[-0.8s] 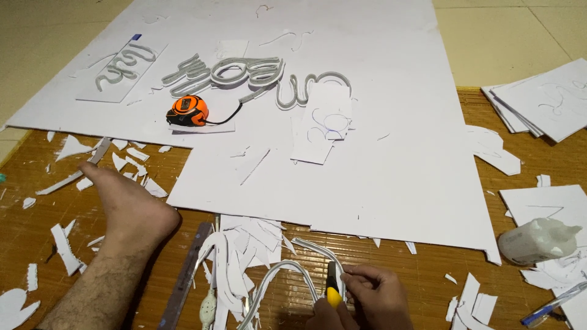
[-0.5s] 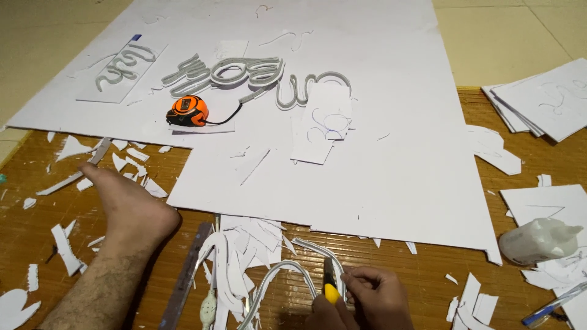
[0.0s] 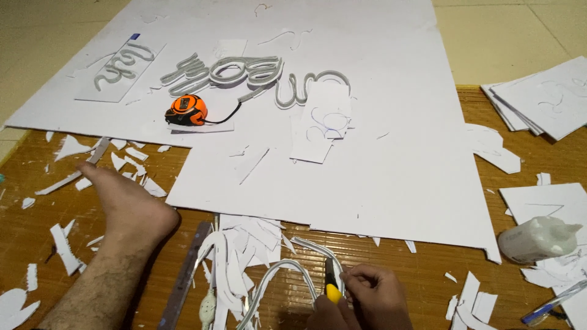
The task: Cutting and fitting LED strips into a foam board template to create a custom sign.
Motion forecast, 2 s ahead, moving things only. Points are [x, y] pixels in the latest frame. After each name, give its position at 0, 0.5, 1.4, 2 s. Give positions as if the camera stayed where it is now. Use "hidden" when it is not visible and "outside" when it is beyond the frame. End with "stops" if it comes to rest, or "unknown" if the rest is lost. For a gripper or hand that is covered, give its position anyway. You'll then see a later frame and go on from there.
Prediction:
yellow and black utility knife: [332, 288] [339, 287] [336, 322] hidden

